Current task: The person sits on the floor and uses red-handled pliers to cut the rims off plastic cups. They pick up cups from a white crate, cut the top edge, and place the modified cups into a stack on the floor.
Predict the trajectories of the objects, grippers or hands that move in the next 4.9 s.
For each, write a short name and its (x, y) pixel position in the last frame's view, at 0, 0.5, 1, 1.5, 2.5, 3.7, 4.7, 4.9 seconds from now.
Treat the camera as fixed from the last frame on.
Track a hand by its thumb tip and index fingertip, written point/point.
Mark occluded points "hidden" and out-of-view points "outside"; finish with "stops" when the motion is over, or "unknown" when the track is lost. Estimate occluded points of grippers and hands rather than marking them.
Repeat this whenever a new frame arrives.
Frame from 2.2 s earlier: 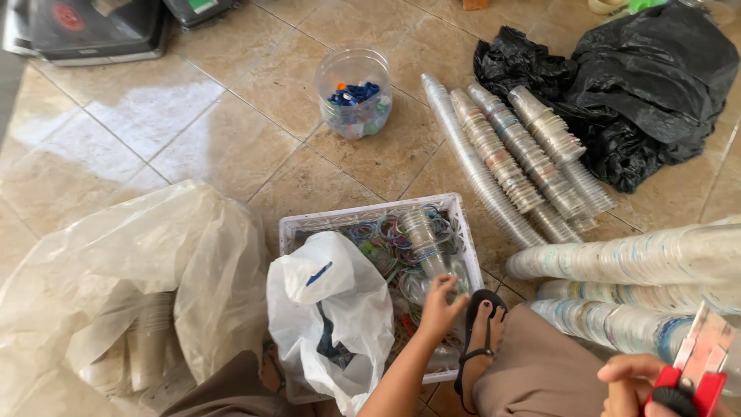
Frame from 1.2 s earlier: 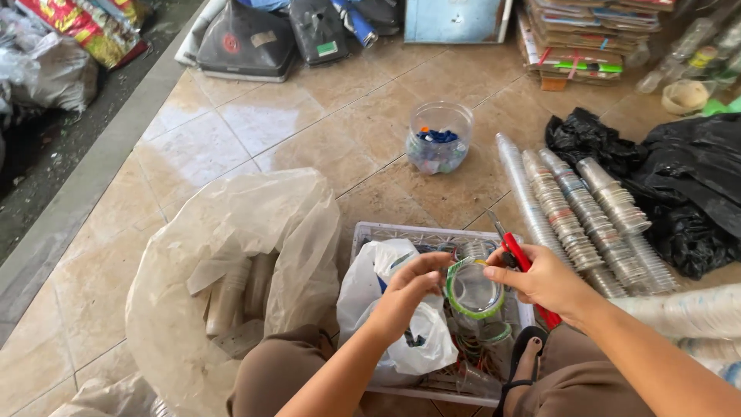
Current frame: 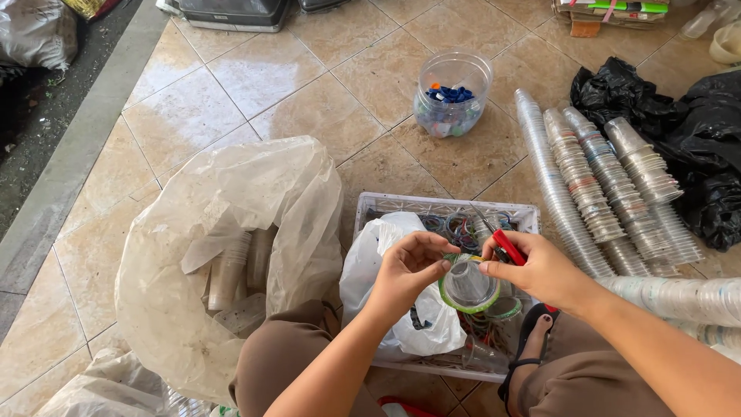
red-handled cutter: (507, 247) (509, 248) (504, 252) (492, 253) (504, 272) (567, 179) (506, 248) (503, 249)
clear plastic cup with green rim: (469, 284) (465, 277) (459, 278) (447, 282) (432, 280) (459, 266) (477, 274) (481, 280)
left hand: (453, 265)/(450, 243) (445, 259)/(447, 255) (442, 258)/(450, 247) (436, 257)/(446, 249) (433, 255)/(434, 243) (447, 239)/(420, 263) (469, 263)/(456, 244) (471, 269)/(461, 248)
right hand: (483, 270)/(485, 261) (485, 268)/(487, 260) (483, 274)/(486, 267) (476, 265)/(483, 276) (491, 283)/(491, 258) (551, 190)/(568, 185) (487, 272)/(485, 263) (485, 271)/(484, 265)

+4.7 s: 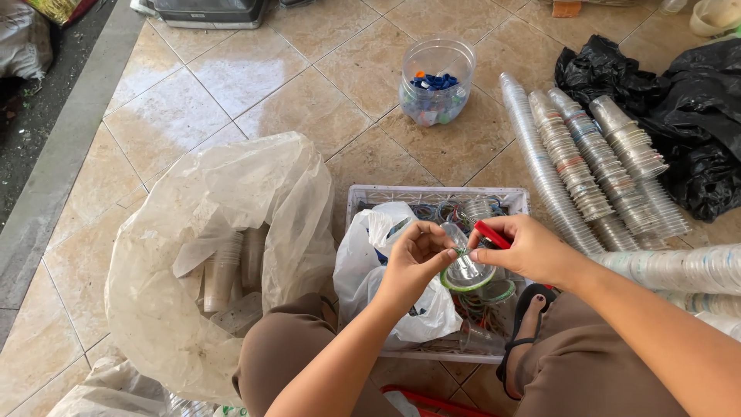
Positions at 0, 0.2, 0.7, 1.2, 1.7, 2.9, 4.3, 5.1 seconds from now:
red-handled cutter: (492, 235) (490, 236) (513, 219) (554, 220) (553, 221) (505, 249) (487, 298) (491, 290)
clear plastic cup with green rim: (465, 263) (469, 269) (480, 260) (502, 234) (503, 235) (419, 246) (413, 242) (401, 233)
left hand: (457, 253)/(443, 234) (459, 258)/(448, 238) (455, 249)/(438, 239) (410, 277)/(417, 276) (402, 287)/(415, 282) (403, 224)/(418, 215) (410, 225)/(413, 214) (411, 222)/(402, 206)
right hand: (475, 261)/(472, 251) (472, 260)/(472, 253) (484, 231)/(483, 228) (518, 209)/(519, 211) (518, 211)/(520, 212) (474, 226)/(467, 239) (455, 237)/(453, 273) (461, 238)/(457, 268)

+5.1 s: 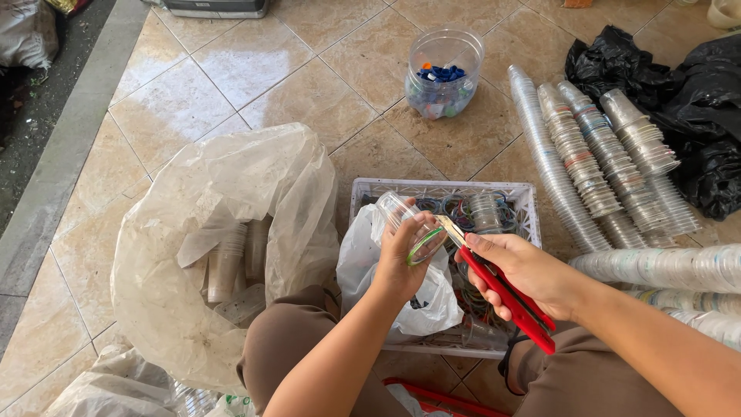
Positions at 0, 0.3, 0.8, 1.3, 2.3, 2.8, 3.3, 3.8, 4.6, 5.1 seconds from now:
left hand: (421, 217)/(412, 200) (395, 202)/(401, 200) (401, 204)/(407, 201) (398, 204)/(406, 204) (400, 205)/(406, 209) (390, 201)/(398, 206) (400, 202)/(404, 203) (400, 198)/(404, 204) (407, 204)/(407, 213) (403, 205)/(404, 213)
right hand: (471, 234)/(466, 264) (475, 229)/(467, 257) (469, 236)/(464, 266) (468, 235)/(461, 265) (463, 229)/(457, 259) (470, 219)/(464, 252) (465, 227)/(463, 261) (465, 229)/(459, 261) (464, 240)/(453, 267) (465, 245)/(453, 273)

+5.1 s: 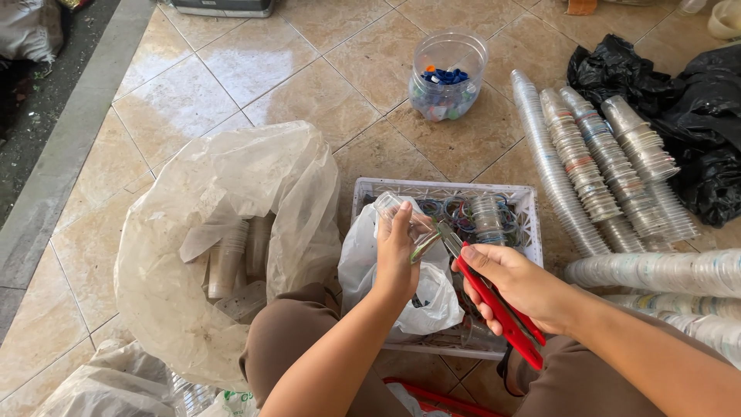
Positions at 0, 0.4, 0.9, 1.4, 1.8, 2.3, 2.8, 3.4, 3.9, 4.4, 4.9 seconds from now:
red-handled cutter: (493, 298) (493, 295) (491, 294) (506, 285) (503, 288) (501, 292) (500, 298) (510, 289) (510, 290) (509, 289) (496, 285)
left hand: (405, 203)/(406, 212) (409, 205)/(412, 213) (396, 202)/(421, 209) (414, 208)/(414, 221) (413, 211)/(400, 213) (411, 206)/(392, 201) (400, 208)/(396, 199) (407, 203)/(394, 203) (418, 205)/(397, 200) (416, 202)/(394, 195) (398, 200)/(384, 199)
right hand: (467, 244)/(455, 272) (466, 245)/(456, 274) (462, 249)/(453, 270) (479, 224)/(471, 259) (472, 224)/(468, 259) (470, 234)/(463, 263) (471, 246)/(454, 268) (480, 225)/(472, 259) (481, 227)/(475, 260) (482, 227)/(476, 262) (467, 223)/(462, 257)

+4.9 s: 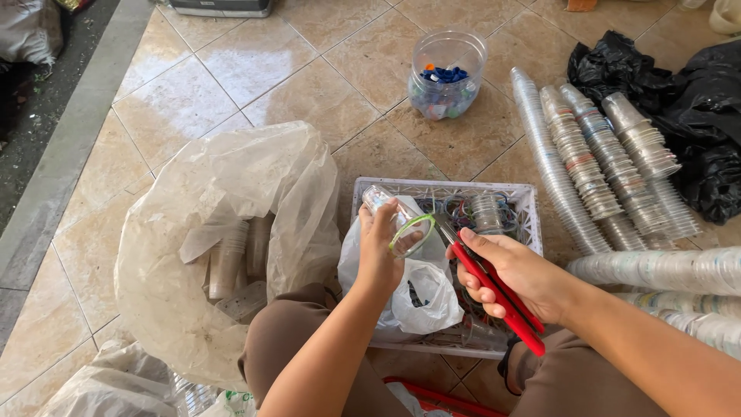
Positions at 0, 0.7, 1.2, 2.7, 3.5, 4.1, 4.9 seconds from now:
red-handled cutter: (493, 285) (493, 284) (503, 278) (536, 273) (497, 293) (499, 294) (502, 298)
clear plastic cup with green rim: (397, 220) (419, 230) (404, 217) (397, 228) (414, 236) (412, 236) (408, 226)
left hand: (394, 200)/(380, 198) (422, 212)/(405, 206) (402, 200)/(389, 194) (429, 267)/(419, 224) (397, 211)/(415, 210) (406, 210)/(411, 203) (405, 215)/(411, 194)
right hand: (463, 223)/(459, 256) (464, 222)/(459, 259) (480, 215)/(474, 250) (520, 210)/(498, 239) (478, 259)/(469, 275) (477, 252)/(460, 266) (474, 251)/(459, 274)

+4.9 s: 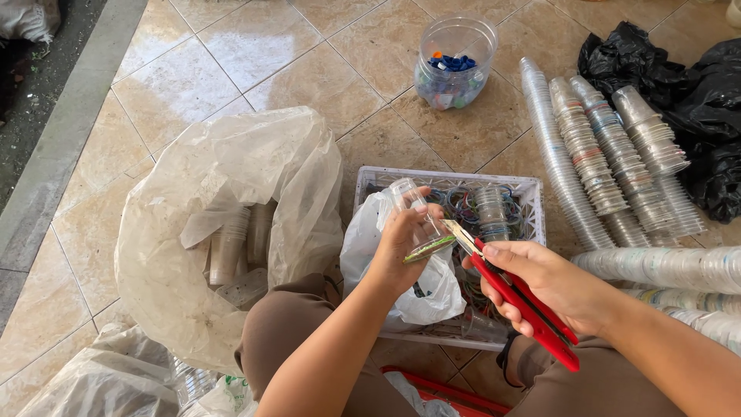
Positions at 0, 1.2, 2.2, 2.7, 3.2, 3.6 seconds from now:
left hand: (417, 209)/(422, 187) (409, 200)/(409, 191) (407, 212)/(419, 199) (406, 207)/(402, 184) (410, 215)/(403, 191) (405, 209)/(396, 190)

